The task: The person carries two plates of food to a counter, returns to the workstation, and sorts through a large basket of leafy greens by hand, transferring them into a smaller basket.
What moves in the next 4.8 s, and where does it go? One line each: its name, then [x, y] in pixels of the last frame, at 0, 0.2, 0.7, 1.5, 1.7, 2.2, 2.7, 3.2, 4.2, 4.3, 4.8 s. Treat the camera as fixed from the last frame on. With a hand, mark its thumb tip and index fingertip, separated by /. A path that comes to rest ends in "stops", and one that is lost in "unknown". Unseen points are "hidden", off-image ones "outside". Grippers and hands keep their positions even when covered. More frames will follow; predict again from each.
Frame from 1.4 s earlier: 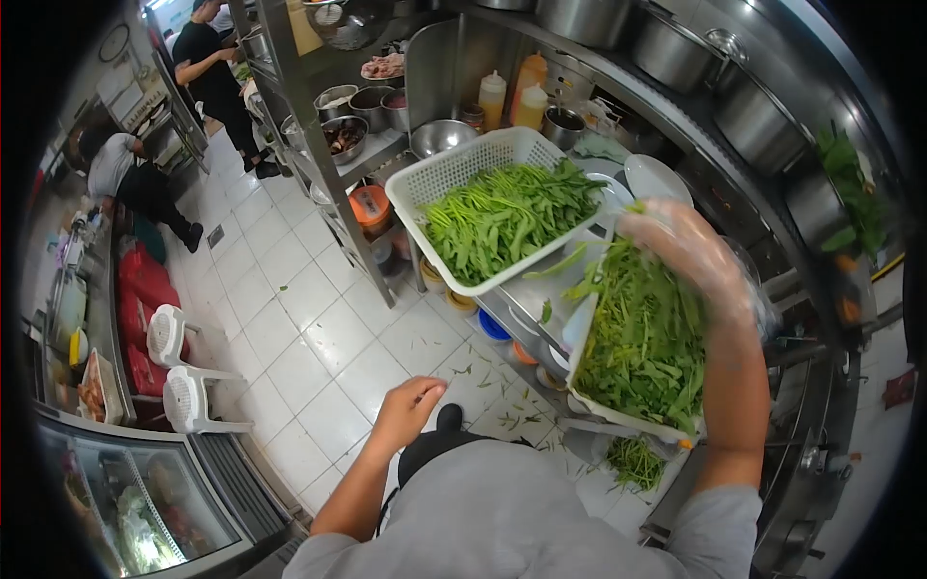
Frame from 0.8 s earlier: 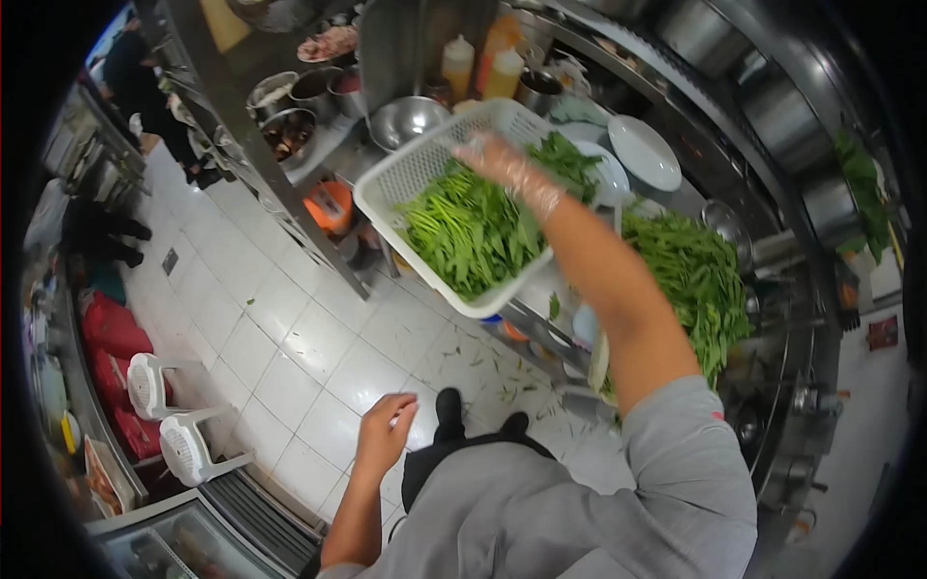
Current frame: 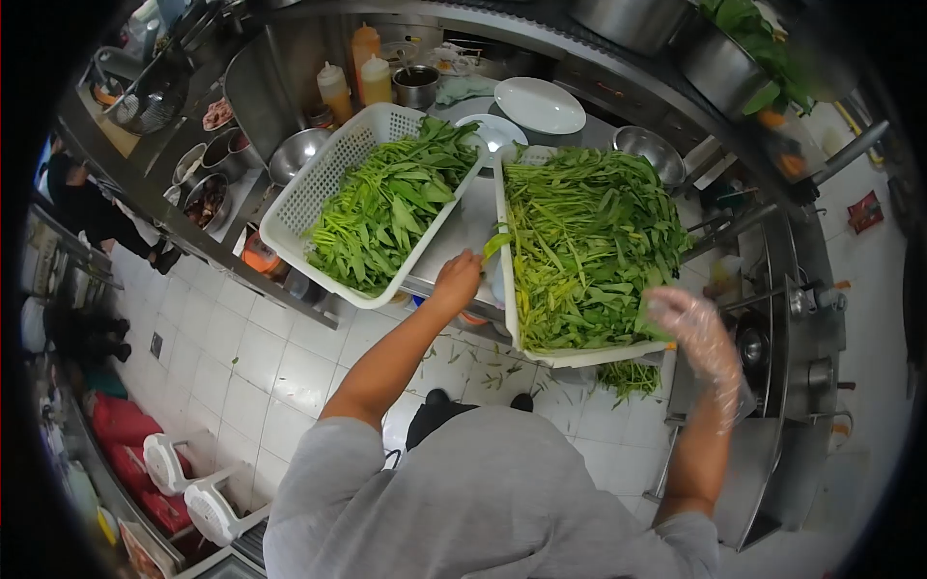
bunch of leafy green stalks: hidden hidden [557, 278] [539, 274] [562, 265] [659, 258] [603, 291] [589, 302] hidden hidden hidden
single long green stalk: hidden hidden hidden hidden hidden hidden hidden hidden hidden [561, 284] [619, 246]
small green leaf scrap: [647, 314] [680, 310] [728, 304] hidden hidden hidden hidden hidden hidden hidden hidden
left hand: [472, 270]/[473, 266] [474, 288]/[475, 280] [552, 286]/[560, 243] [520, 288]/[528, 263] [536, 270]/[547, 244] [654, 245]/[651, 239] [611, 273]/[601, 272] [584, 291]/[586, 257] [600, 292]/[594, 284] [574, 297]/[566, 292] [599, 286]/[600, 286]
right hand: [661, 308]/[652, 290] [637, 342]/[624, 318] [735, 303]/[728, 294] [688, 359]/[681, 353] [689, 351]/[682, 346] [709, 354]/[699, 353] [666, 326]/[676, 290] [583, 320]/[574, 305] [685, 386]/[679, 372] [681, 379]/[675, 365] [660, 379]/[654, 367]

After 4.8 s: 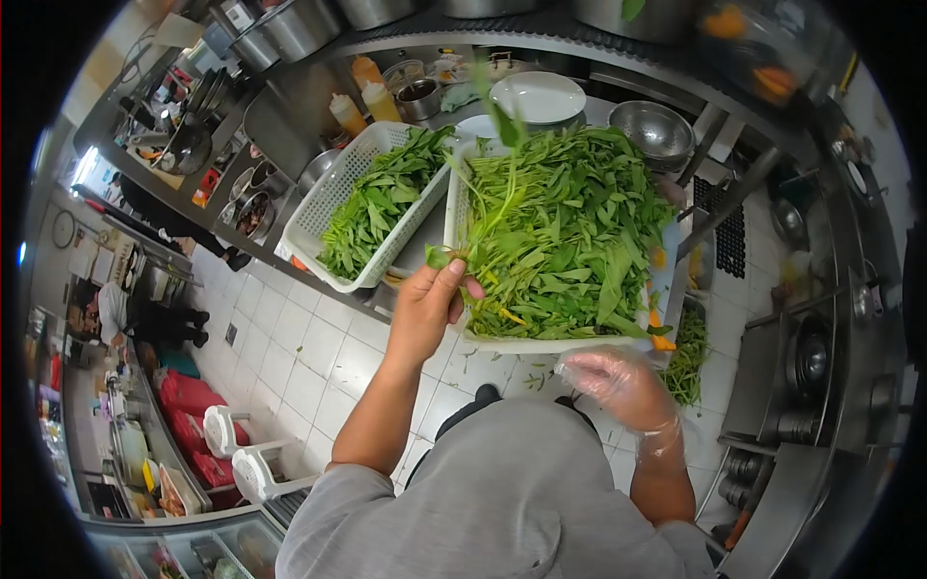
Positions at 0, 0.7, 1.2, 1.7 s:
single long green stalk: [490, 217] [526, 275] [558, 297] hidden
small sprig of green leaves: [501, 119] [621, 225] [708, 294] [732, 421]
left hand: [458, 259]/[475, 261] [517, 291]/[523, 279] [584, 320]/[587, 309] [531, 189]/[536, 171]
right hand: [576, 375]/[573, 360] [570, 291]/[558, 283] [775, 285]/[764, 264] [772, 396]/[769, 384]

